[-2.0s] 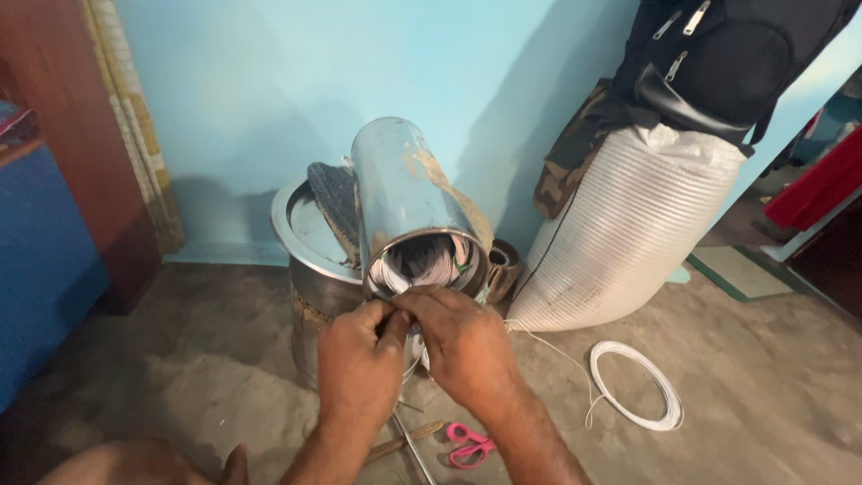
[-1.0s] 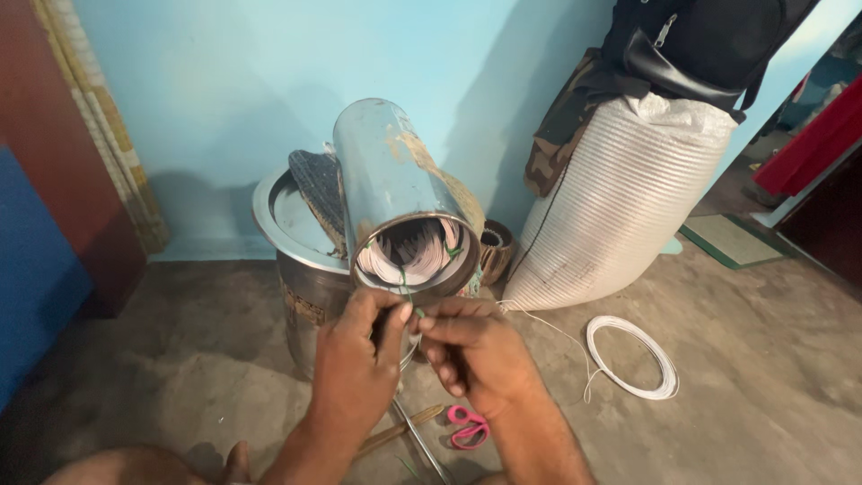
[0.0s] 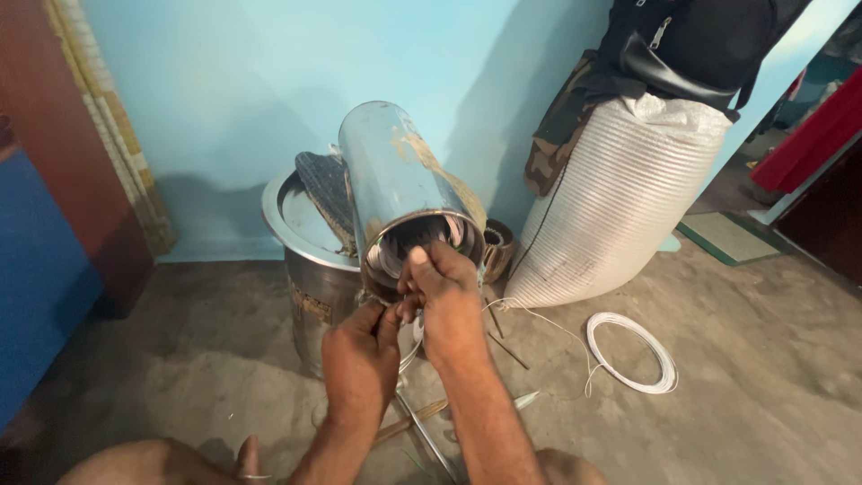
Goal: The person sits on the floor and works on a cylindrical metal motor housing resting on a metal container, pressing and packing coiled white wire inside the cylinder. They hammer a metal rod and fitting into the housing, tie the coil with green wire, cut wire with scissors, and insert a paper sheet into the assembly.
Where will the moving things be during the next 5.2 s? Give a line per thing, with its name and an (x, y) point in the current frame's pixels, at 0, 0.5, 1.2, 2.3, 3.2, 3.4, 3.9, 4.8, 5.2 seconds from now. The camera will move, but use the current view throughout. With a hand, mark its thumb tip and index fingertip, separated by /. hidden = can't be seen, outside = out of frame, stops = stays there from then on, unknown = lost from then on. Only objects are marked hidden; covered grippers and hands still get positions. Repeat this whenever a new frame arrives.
thin green wire: (384, 299) (393, 294) (406, 286) (480, 384) (450, 338) (444, 308) (413, 280) (394, 265) (404, 286)
left hand: (400, 305)/(394, 316) (392, 314)/(385, 320) (380, 314)/(400, 286) (407, 295)/(397, 269) (386, 339)/(388, 321) (386, 331)/(384, 324) (409, 297)/(405, 296) (404, 316)/(401, 303) (409, 304)/(385, 308)
right hand: (414, 252)/(409, 278) (394, 319)/(403, 306) (421, 320)/(401, 305) (428, 294)/(423, 283) (423, 274)/(417, 262) (417, 261)/(413, 256) (452, 256)/(435, 269) (411, 293)/(416, 290) (388, 421)/(381, 403)

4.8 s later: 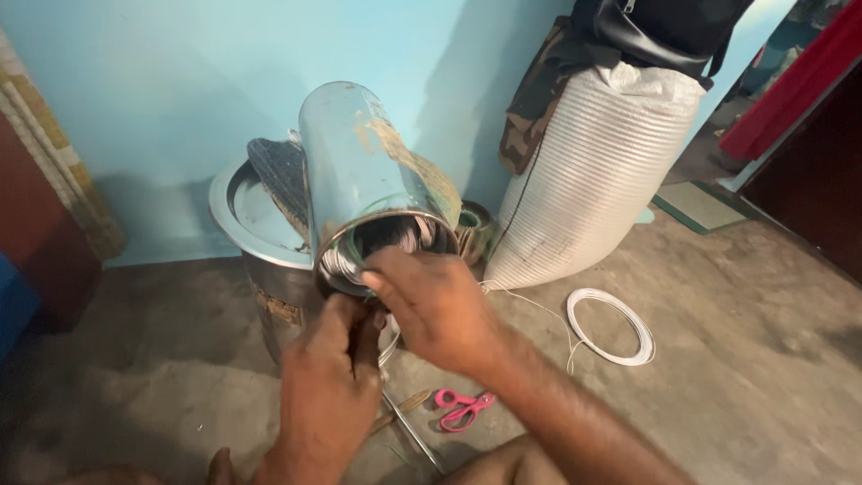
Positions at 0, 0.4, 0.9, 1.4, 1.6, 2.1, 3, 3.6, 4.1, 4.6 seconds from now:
pink-handled scissors: (471, 407) (471, 407) (469, 406) (474, 383) (482, 377) (394, 412) (374, 355) (528, 386) (480, 395) (486, 370)
thin green wire: (358, 263) (373, 283) (375, 292) (373, 305) (368, 301) (337, 406) (321, 421) (293, 391) (306, 402) (349, 428)
left hand: (373, 316)/(369, 303) (379, 302)/(353, 307) (380, 303)/(361, 305) (372, 315)/(364, 303) (362, 319)/(357, 311) (336, 302)/(340, 283) (345, 305)/(339, 290) (309, 388)/(305, 383) (296, 379)/(296, 392) (343, 410)/(342, 416)
right hand: (378, 292)/(384, 288) (360, 431)/(351, 415) (462, 385)/(466, 396) (466, 374)/(460, 383) (557, 453)/(530, 407) (452, 452)/(379, 404) (397, 409)/(365, 432) outside outside (365, 452)/(364, 434)

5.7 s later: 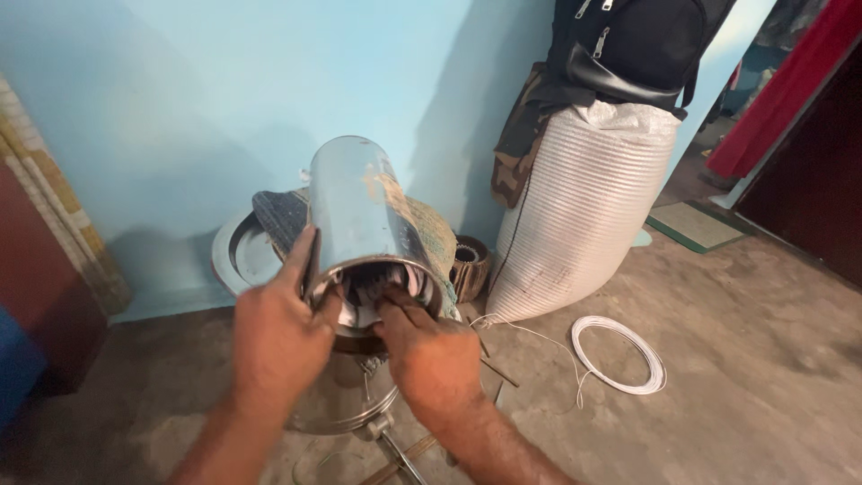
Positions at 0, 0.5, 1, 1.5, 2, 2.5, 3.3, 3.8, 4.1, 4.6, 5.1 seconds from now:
cylindrical metal motor housing: (369, 236) (335, 232) (328, 227) (332, 212) (359, 212) (353, 218) (366, 226) (372, 233) (359, 223) (372, 217) (368, 220)
striped woven mat: (424, 240) (424, 240) (424, 240) (424, 240) (424, 240) (424, 240) (298, 293) (305, 297) (293, 298) (274, 266) (274, 266)
left hand: (337, 292)/(307, 230) (280, 266)/(283, 197) (198, 180)/(213, 174) (325, 237)/(296, 236) (296, 182)/(308, 208) (298, 188)/(298, 215) (320, 235)/(316, 220) (312, 213)/(305, 213) (312, 203)/(306, 200) (257, 173)/(255, 174) (386, 296)/(320, 265)
right hand: (378, 328)/(384, 312) (431, 161)/(456, 156) (422, 195)/(439, 209) (415, 200)/(433, 214) (371, 250)/(380, 263) (394, 259)/(430, 255) (397, 290)/(414, 274) (406, 288)/(415, 269) (393, 278)/(394, 276) (422, 280)/(432, 288) (411, 312)/(393, 287)

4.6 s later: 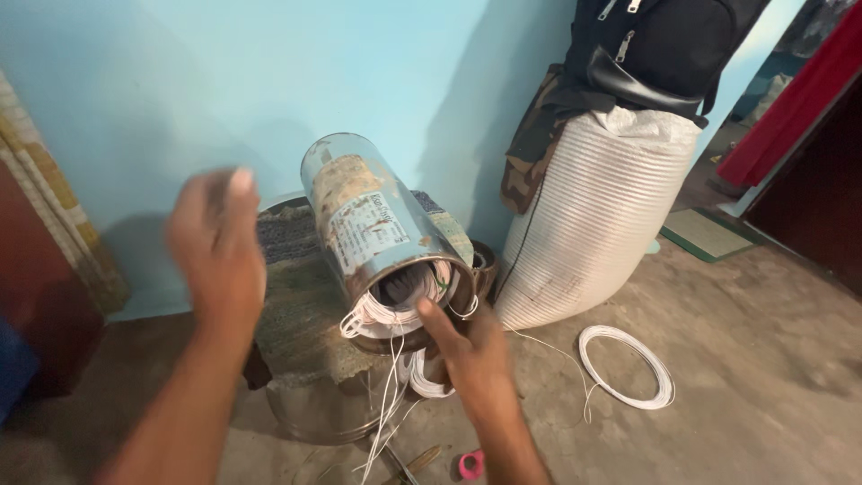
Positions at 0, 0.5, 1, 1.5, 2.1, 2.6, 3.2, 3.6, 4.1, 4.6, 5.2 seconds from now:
metal mallet handle rod: (403, 465) (403, 465) (403, 465) (403, 465) (407, 480) (444, 463) (551, 413) (512, 376) (480, 320) (361, 327) (376, 330)
cylindrical mallet head: (383, 443) (383, 443) (383, 443) (383, 443) (383, 443) (436, 417) (578, 347) (474, 299) (425, 287) (438, 365) (454, 461)
left hand: (254, 180)/(252, 180) (391, 318)/(320, 282) (376, 292)/(318, 253) (362, 292)/(332, 255) (383, 301)/(322, 262) (385, 296)/(320, 252) (381, 297)/(317, 245) (389, 302)/(322, 244) (396, 293)/(332, 247) (387, 291)/(324, 250) (370, 345)/(319, 292)
right hand: (429, 298)/(440, 305) (417, 332)/(398, 304) (417, 333)/(406, 316) (409, 327)/(403, 317) outside/(423, 471) outside (522, 387)/(516, 382) (518, 391)/(524, 380) (496, 343)/(522, 354) (435, 314)/(419, 285) (423, 329)/(425, 300)

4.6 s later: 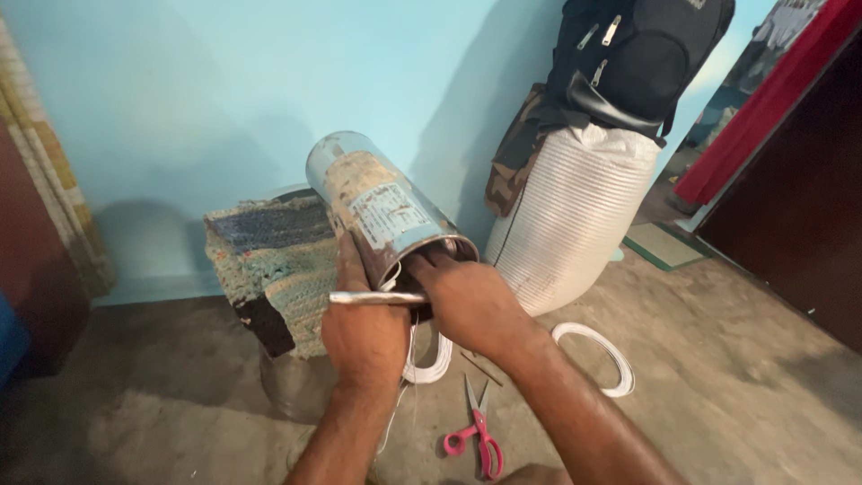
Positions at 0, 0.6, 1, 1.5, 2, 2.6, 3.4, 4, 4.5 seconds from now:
metal mallet handle rod: (384, 298) (397, 297) (524, 432) (416, 462) (412, 454) outside (537, 401) (474, 447) outside
cylindrical mallet head: (441, 340) (453, 426) (461, 484) (356, 417) (350, 405) (399, 427) (460, 420) outside outside
left hand: (396, 274)/(341, 235) (383, 320)/(336, 272) (458, 479)/(452, 432) (335, 369)/(380, 395) (357, 389)/(366, 389) (394, 413)/(402, 404) (380, 471)/(375, 464) outside/(382, 482) (399, 459)/(417, 480)
right hand: (437, 296)/(423, 271) (429, 308)/(433, 281) (468, 478)/(480, 450) outside/(459, 455) (460, 483)/(460, 443) outside (538, 402)/(517, 415) (482, 425)/(455, 443) outside

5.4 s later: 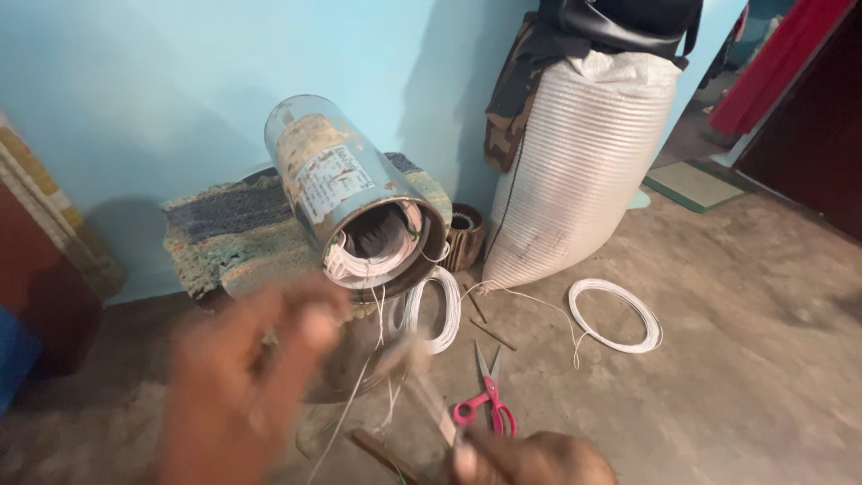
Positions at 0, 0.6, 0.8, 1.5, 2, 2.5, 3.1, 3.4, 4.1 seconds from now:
cylindrical metal motor housing: (343, 189) (332, 188) (332, 193) (342, 188) (358, 183) (350, 183) (360, 186) stops
metal mallet handle rod: (438, 415) (404, 331) (502, 383) (384, 293) (417, 282) (451, 292) (437, 280) (441, 267) (448, 274)
cylindrical mallet head: (401, 356) (424, 248) (620, 353) (364, 233) (400, 216) (431, 219) (391, 237) (406, 224) (401, 237)
left hand: (335, 327)/(338, 306) (342, 142)/(382, 175) (308, 146)/(360, 168) (346, 146)/(380, 169) (395, 136)/(412, 174) (315, 182)/(321, 159) (381, 254)/(318, 223) (383, 258)/(321, 218) (376, 247)/(318, 210)
right hand: (480, 434)/(482, 421) (395, 364)/(377, 379) (389, 349)/(382, 370) (389, 327)/(401, 342) (424, 327)/(431, 347) (455, 326)/(455, 343) (458, 314)/(479, 318) (459, 303)/(478, 305) (468, 305)/(490, 310)

